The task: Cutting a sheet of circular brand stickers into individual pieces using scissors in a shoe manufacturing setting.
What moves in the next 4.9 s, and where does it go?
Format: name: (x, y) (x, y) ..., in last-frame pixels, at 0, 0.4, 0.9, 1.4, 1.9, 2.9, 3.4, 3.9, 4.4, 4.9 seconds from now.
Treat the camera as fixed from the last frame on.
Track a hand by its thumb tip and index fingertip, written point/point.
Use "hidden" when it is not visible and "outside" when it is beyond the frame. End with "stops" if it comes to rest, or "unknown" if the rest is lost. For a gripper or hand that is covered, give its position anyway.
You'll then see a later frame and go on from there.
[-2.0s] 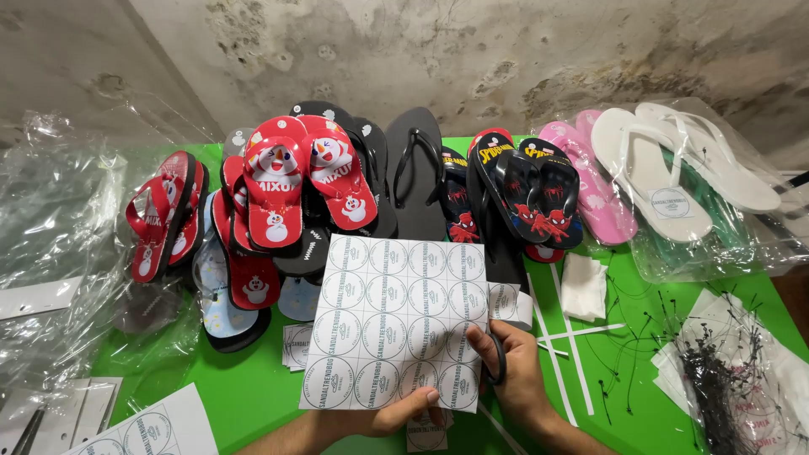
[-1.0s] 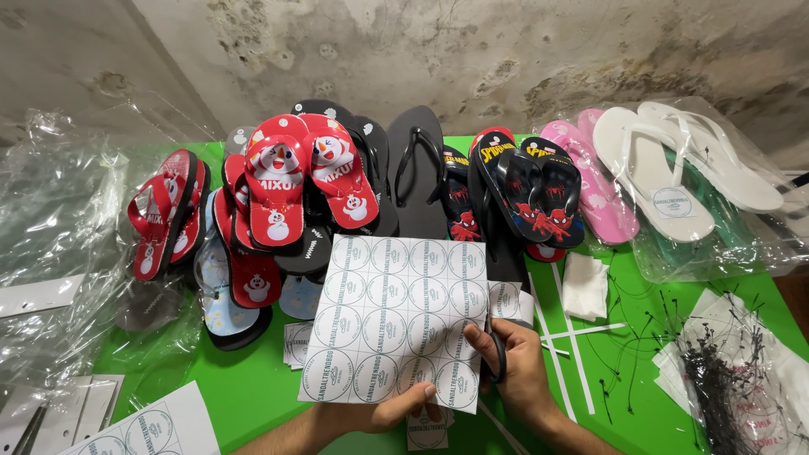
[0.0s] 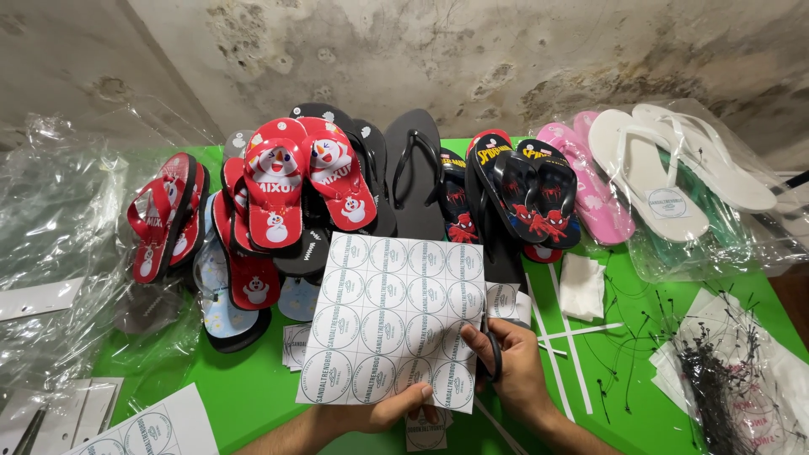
sheet of circular brand stickers: (393, 321) (393, 318) (380, 301) (361, 299) (367, 292) (378, 294) (388, 288) (394, 296) (383, 302) (387, 269)
black-handled scissors: (489, 341) (489, 341) (485, 341) (534, 318) (502, 330) (491, 354) (504, 330) (518, 325) (522, 340) (524, 359)
left hand: (431, 389)/(434, 421) (431, 389)/(433, 416) (414, 364)/(425, 385) (380, 363)/(389, 389) (371, 368)/(377, 399) (364, 349)/(366, 318) (422, 401)/(406, 323) (385, 363)/(374, 386) (357, 347)/(369, 299) outside/(429, 368)
right hand: (463, 331)/(469, 351) (462, 329)/(471, 351) (463, 334)/(460, 348) (499, 313)/(512, 303) (464, 339)/(481, 312) (457, 365)/(464, 341) (476, 345)/(492, 318) (490, 329)/(504, 318) (499, 352)/(466, 313) (493, 374)/(481, 292)

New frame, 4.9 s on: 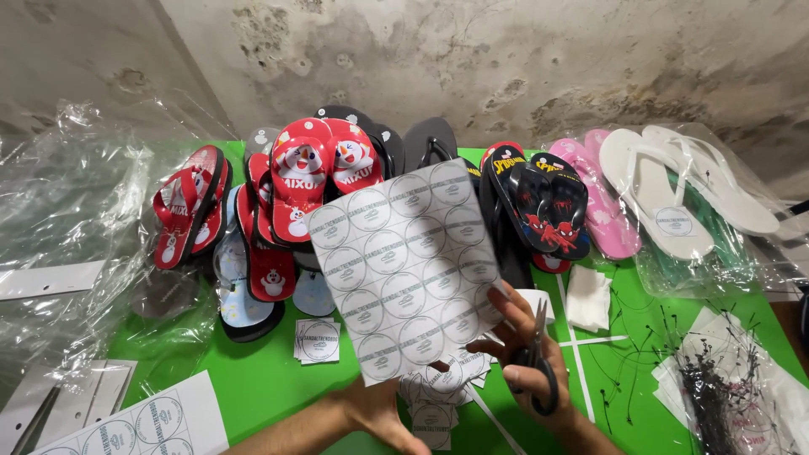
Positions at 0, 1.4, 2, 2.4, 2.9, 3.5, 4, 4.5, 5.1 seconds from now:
sheet of circular brand stickers: (406, 268) (370, 261) (382, 274) (364, 269) (369, 274) stops
black-handled scissors: (537, 360) (505, 346) (504, 347) (462, 387) (450, 382) (446, 363) stops
left hand: (425, 454)/(442, 366) (389, 334)/(423, 349) (416, 333)/(431, 358) (414, 329)/(426, 354) (413, 324)/(421, 350) (419, 317)/(423, 349) (421, 324)/(435, 334) (424, 327)/(422, 364) (422, 325)/(420, 358)
right hand: (506, 374)/(496, 295) (470, 352)/(489, 333) (470, 351)/(488, 337) (437, 411)/(443, 388) (420, 395)/(427, 380) (416, 368)/(425, 357) (420, 374)/(429, 366) stops

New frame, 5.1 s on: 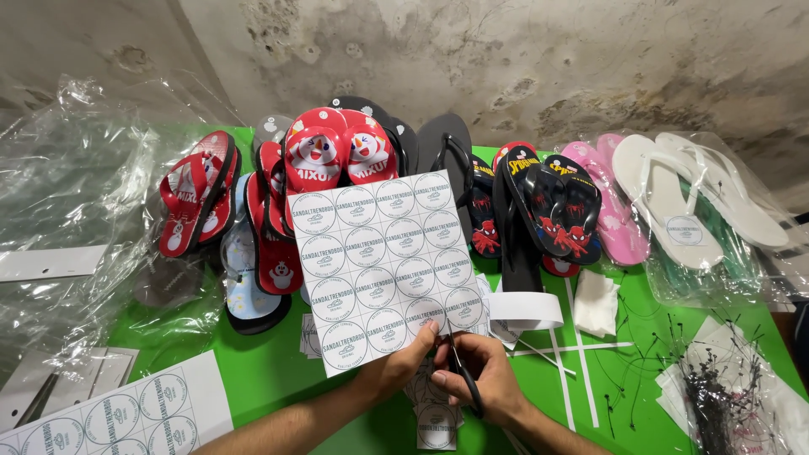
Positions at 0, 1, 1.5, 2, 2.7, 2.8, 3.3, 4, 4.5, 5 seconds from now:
left hand: (436, 323)/(432, 356) (438, 323)/(435, 360) (439, 324)/(447, 378) (434, 322)/(455, 303) (434, 322)/(455, 300) (435, 324)/(457, 306) (437, 322)/(463, 308) (434, 324)/(454, 309) (439, 332)/(468, 318) (444, 334)/(481, 340)
right hand: (431, 375)/(437, 366) (430, 374)/(438, 364) (430, 374)/(440, 354) (429, 374)/(449, 350) (428, 374)/(449, 354) (428, 374)/(449, 354) (428, 374)/(445, 350) (429, 376)/(446, 347) stops

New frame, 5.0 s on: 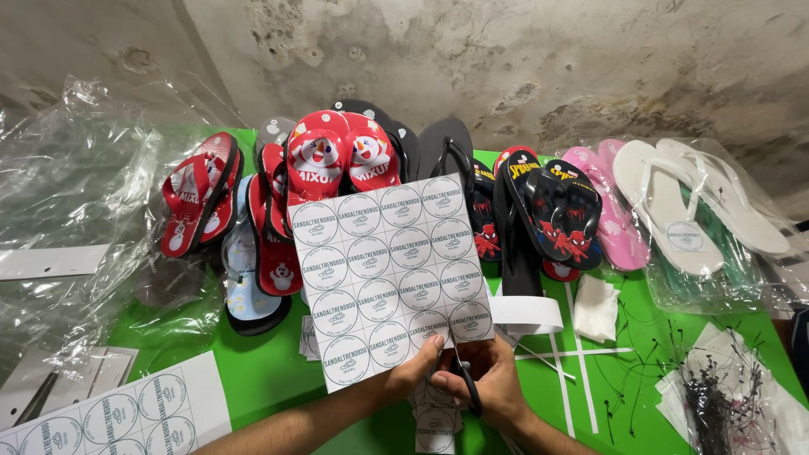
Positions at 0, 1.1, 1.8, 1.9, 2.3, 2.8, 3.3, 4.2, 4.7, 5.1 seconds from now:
sheet of circular brand stickers: (389, 277) (390, 277) (397, 280) (397, 280) (397, 281) (396, 279) (398, 280) (399, 281) (404, 273) (390, 257)
black-handled scissors: (460, 364) (459, 364) (462, 364) (462, 364) (462, 363) (461, 362) (462, 361) (461, 360) (460, 358) (450, 380)
left hand: (445, 336)/(481, 343) (445, 336)/(470, 357) (452, 339)/(482, 361) (452, 338)/(483, 363) (449, 341)/(479, 340) (449, 341)/(481, 338) (450, 342)/(476, 343) (449, 341)/(475, 329) (446, 333)/(460, 308) (416, 318)/(398, 357)
right hand: (431, 377)/(442, 346) (430, 375)/(443, 344) (436, 374)/(445, 347) (435, 375)/(443, 347) (434, 375)/(447, 351) (434, 377)/(445, 347) (437, 377)/(443, 343) (435, 376)/(446, 347) (435, 373)/(447, 347) (428, 407)/(431, 330)

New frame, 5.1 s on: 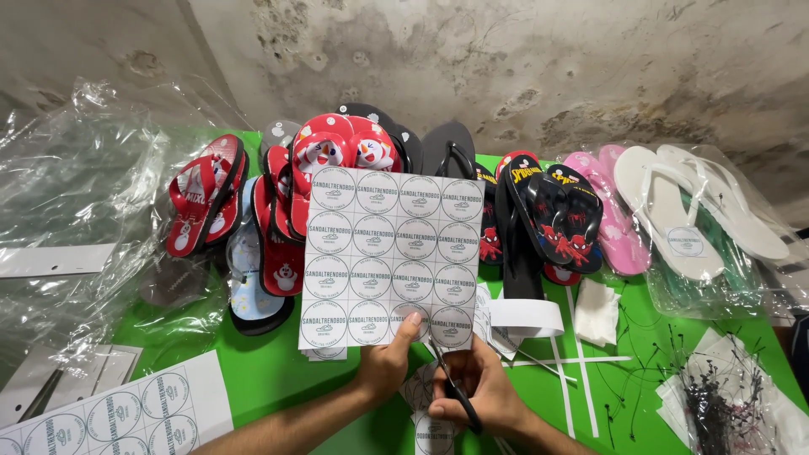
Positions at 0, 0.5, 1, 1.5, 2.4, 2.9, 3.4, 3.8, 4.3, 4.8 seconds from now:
sheet of circular brand stickers: (392, 259) (393, 256) (424, 264) (427, 260) (428, 261) (428, 257) (425, 258) (425, 258) (425, 262) (424, 265)
black-handled scissors: (451, 382) (492, 424) (520, 372) (509, 371) (510, 371) (508, 369) (508, 369) (508, 369) stops
left hand: (418, 320)/(400, 359) (410, 315)/(431, 333) (420, 329)/(425, 324) (427, 329)/(429, 354) (423, 328)/(417, 348) (423, 329)/(428, 323) (422, 329)/(425, 331) (421, 330)/(427, 329) (433, 325)/(432, 304) (438, 327)/(440, 309)
right hand: (429, 408)/(432, 332) outside/(467, 407) (512, 405)/(489, 373) (501, 404)/(477, 375) (500, 403)/(480, 374) (496, 403)/(477, 372) (493, 403)/(480, 372) (494, 404)/(482, 370) (490, 399)/(477, 370) (488, 394)/(484, 369)

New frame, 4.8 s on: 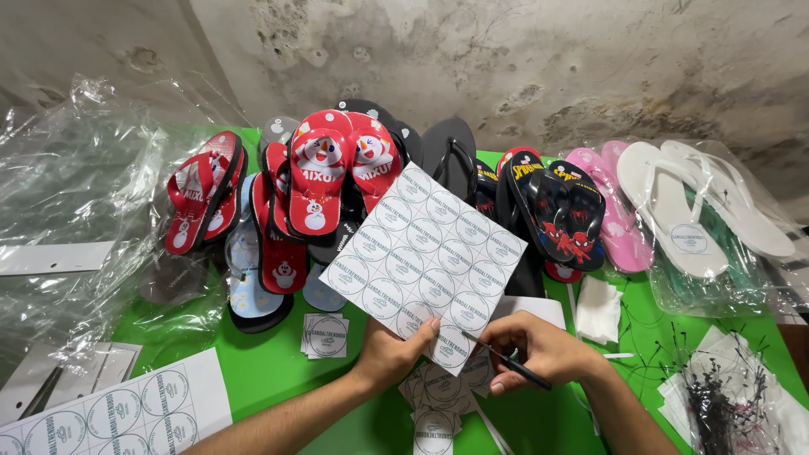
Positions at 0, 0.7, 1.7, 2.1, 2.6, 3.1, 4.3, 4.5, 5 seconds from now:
left hand: (437, 326)/(440, 307) (444, 329)/(440, 309) (442, 330)/(437, 306) (444, 330)/(439, 304) (444, 330)/(439, 304) (445, 330)/(438, 301) (451, 341)/(449, 308) stops
right hand: (488, 393)/(484, 368) (494, 395)/(475, 348) (488, 390)/(470, 349) (488, 389)/(469, 350) (488, 390)/(468, 349) (488, 390)/(468, 349) (482, 390)/(467, 350) (482, 390)/(469, 352) (481, 392)/(469, 357)

